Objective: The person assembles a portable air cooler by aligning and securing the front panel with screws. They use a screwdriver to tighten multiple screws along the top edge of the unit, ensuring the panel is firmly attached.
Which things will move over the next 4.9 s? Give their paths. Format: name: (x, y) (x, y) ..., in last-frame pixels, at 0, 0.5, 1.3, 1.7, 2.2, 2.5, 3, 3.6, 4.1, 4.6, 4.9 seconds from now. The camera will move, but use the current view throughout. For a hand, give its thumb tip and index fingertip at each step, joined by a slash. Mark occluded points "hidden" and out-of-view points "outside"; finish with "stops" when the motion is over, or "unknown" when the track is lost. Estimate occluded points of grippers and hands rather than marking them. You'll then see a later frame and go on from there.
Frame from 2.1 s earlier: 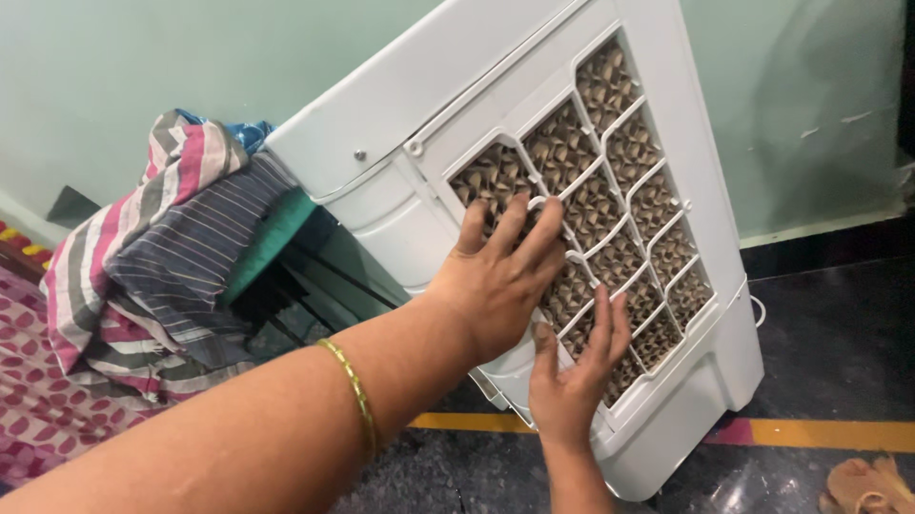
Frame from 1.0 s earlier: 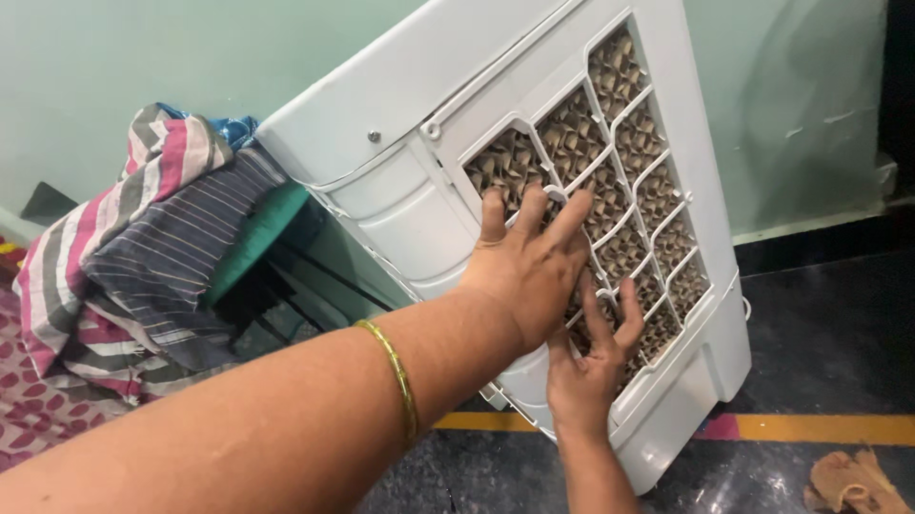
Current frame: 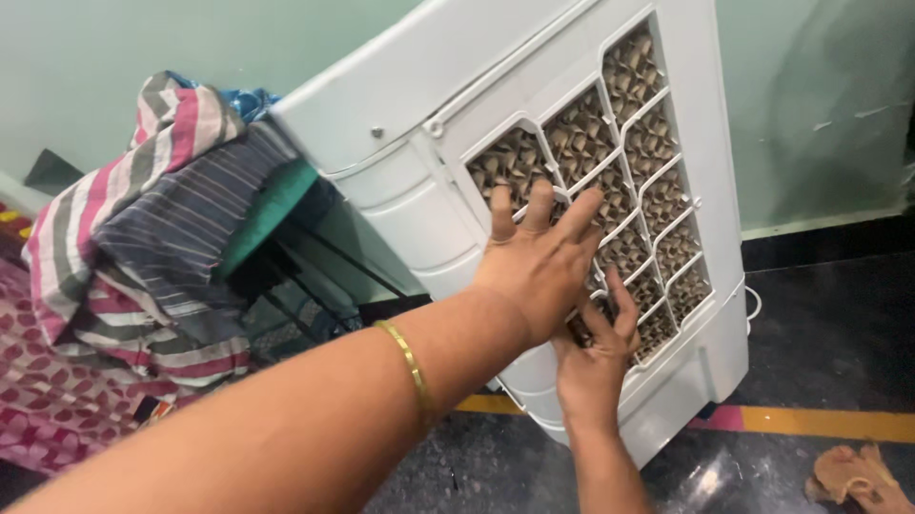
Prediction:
white air cooler: (543, 200) (524, 213) (444, 208) (448, 199) (447, 197) (451, 188) (486, 200) (489, 181) (489, 168) (482, 181) (450, 212)
white grille panel with honeycomb pad: (600, 200) (609, 208) (558, 213) (558, 213) (568, 209) (574, 209) (610, 181) (629, 173) (619, 170) (615, 177) (555, 203)
left hand: (571, 287)/(590, 236) (493, 211)/(520, 106) (473, 156)/(393, 30) (479, 164)/(395, 25) (490, 201)/(379, 23) (493, 166)/(380, 25) (497, 101)/(398, 10) (506, 73)/outside (500, 77)/outside (493, 152)/outside (464, 196)/(364, 42)
right hand: (544, 325)/(567, 290) (556, 310)/(603, 262) (483, 132)/(441, 2) (487, 142)/outside (500, 181)/outside (500, 164)/outside (530, 170)/(590, 115) (542, 154)/(586, 114) (530, 148)/(581, 108) (531, 160)/(569, 123) (486, 145)/(517, 55)

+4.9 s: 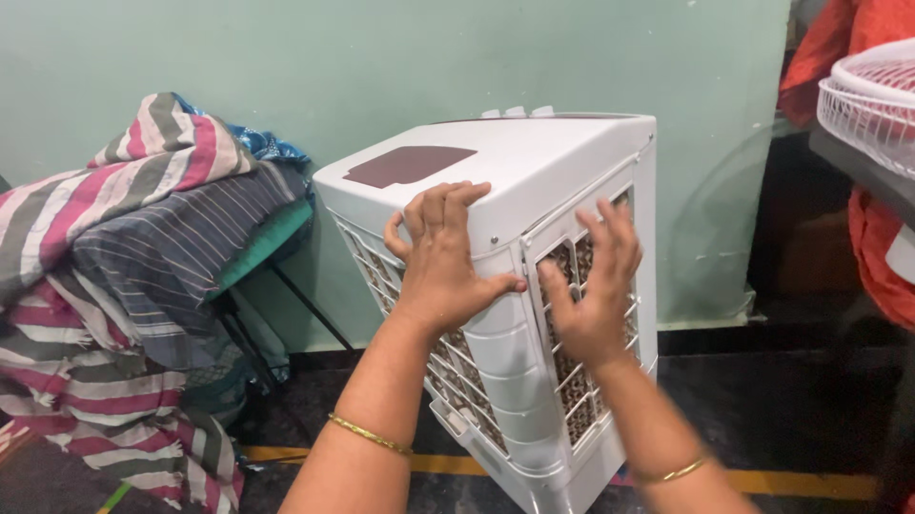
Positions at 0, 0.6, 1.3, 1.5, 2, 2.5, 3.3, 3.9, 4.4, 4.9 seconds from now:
white air cooler: (515, 307) (492, 307) (499, 303) (503, 294) (504, 297) (472, 295) (462, 298) (466, 298) (478, 294) (485, 298)
white grille panel with honeycomb pad: (589, 314) (568, 316) (572, 317) (577, 310) (576, 317) (517, 316) (508, 317) (511, 319) (526, 311) (519, 317)
left hand: (523, 296)/(479, 187) (496, 305)/(460, 195) (492, 296)/(444, 195) (527, 294)/(445, 193) (519, 288)/(445, 198) (435, 290)/(370, 202) (432, 287)/(366, 207) (436, 288)/(373, 210) (456, 269)/(390, 199) (440, 286)/(367, 200)
right hand: (543, 266)/(576, 219) (511, 280)/(514, 232) (506, 277)/(514, 230) (512, 275)/(515, 227) (514, 278)/(516, 230) (451, 281)/(449, 237) (437, 282)/(441, 239) (439, 288)/(452, 240) (448, 263)/(467, 228) (432, 268)/(447, 231)

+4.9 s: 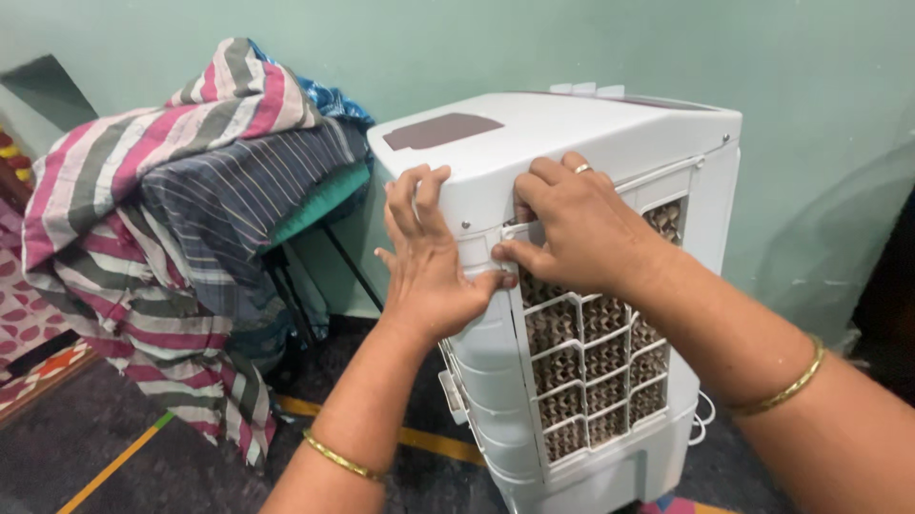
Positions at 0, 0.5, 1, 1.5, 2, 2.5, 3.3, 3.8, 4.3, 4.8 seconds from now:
white air cooler: (560, 297) (563, 295) (553, 286) (545, 294) (538, 295) (535, 294) (503, 382) stops
white grille panel with honeycomb pad: (600, 326) (595, 319) (580, 328) (542, 329) (504, 329) (495, 333) (476, 330) stops
small thin black metal tool: hidden hidden hidden hidden hidden hidden hidden outside outside (364, 408)
left hand: (510, 276)/(443, 166) (502, 265)/(436, 165) (497, 279)/(425, 177) (471, 277)/(402, 172) (444, 271)/(374, 170) (433, 281)/(351, 182) (390, 409)/(380, 353) outside/(383, 490) outside/(388, 504) (340, 350)/(324, 319)
right hand: (505, 254)/(530, 214) (498, 246)/(521, 211) (516, 255)/(546, 179) (466, 273)/(469, 171) (437, 262)/(437, 161) (436, 262)/(433, 163) (403, 391)/(380, 361) outside/(399, 513) outside (367, 427)/(369, 408)

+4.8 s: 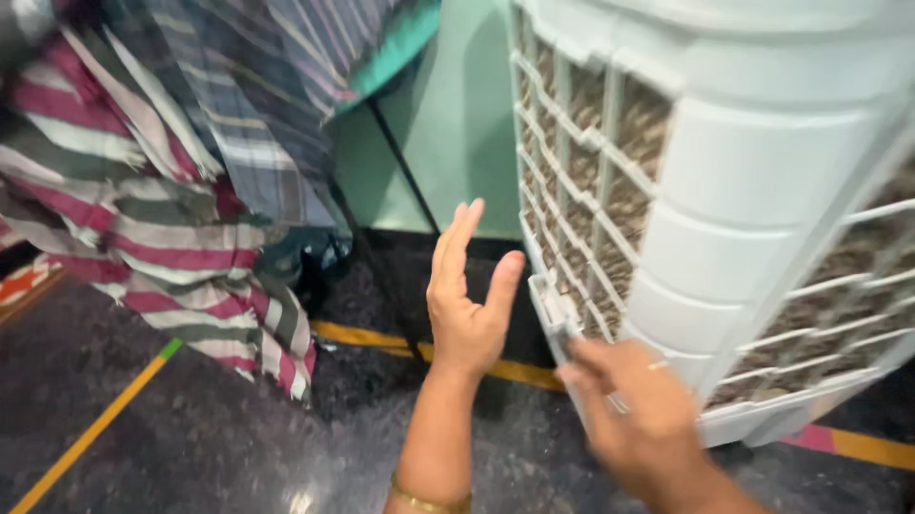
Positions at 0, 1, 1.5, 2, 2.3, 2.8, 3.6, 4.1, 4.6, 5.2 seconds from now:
white air cooler: (715, 214) (868, 139) (870, 144) (884, 141) (873, 139) (879, 147) (881, 148) (887, 149) (882, 146) (879, 158)
small thin black metal tool: (568, 347) outside outside outside outside outside (898, 69) (911, 76) (855, 81) outside
left hand: (512, 261)/(476, 213) outside outside outside outside outside outside outside outside outside
right hand: (571, 374)/(579, 346) outside outside outside outside/(912, 79) outside outside outside (889, 85)/(860, 92) outside

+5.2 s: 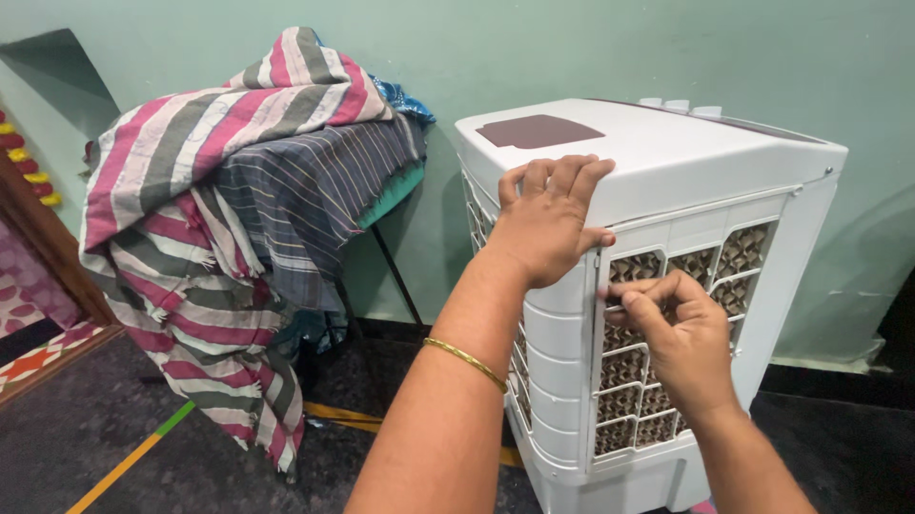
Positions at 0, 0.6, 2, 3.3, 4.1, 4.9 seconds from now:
small thin black metal tool: (613, 301) hidden (602, 251) (611, 258) (606, 260) (594, 289)
right hand: (628, 291)/(637, 301) (631, 286)/(614, 264) (608, 250)/(620, 262) (615, 271)/(621, 283) (609, 275)/(612, 290) (594, 302)/(600, 292)

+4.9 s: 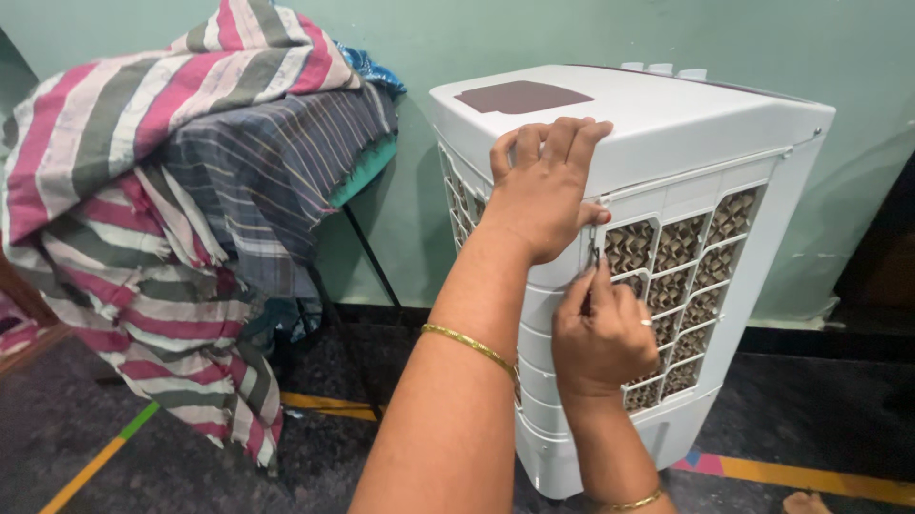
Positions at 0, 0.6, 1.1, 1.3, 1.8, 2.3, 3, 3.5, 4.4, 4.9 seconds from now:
white air cooler: (622, 271) (610, 265) (606, 276) (609, 261) (604, 259) (603, 267) (616, 270) (625, 270) (596, 278) (573, 274)
white grille panel with honeycomb pad: (666, 297) (666, 297) (666, 297) (666, 297) (666, 297) (666, 297) (666, 297) (666, 297) (650, 316) (647, 301)
small thin black metal tool: (595, 256) (586, 262) (602, 256) (601, 252) (599, 247) (603, 235) (603, 246) hidden hidden hidden
left hand: (605, 222)/(604, 127) (614, 211)/(598, 123) (618, 215)/(604, 127) (619, 212)/(601, 123) (620, 213)/(606, 129) (624, 209)/(608, 123) (610, 208)/(600, 130) (603, 208)/(595, 121) (597, 235)/(557, 149) (819, 371)/(826, 311)
right hand: (596, 270)/(601, 258) (585, 271)/(591, 260) (599, 267)/(605, 256) (599, 265)/(605, 259) (604, 266)/(612, 257) (601, 251)/(605, 273) (607, 264)/(622, 281) (754, 306)/(775, 338) (664, 226)/(694, 179) (901, 302)/(897, 302)

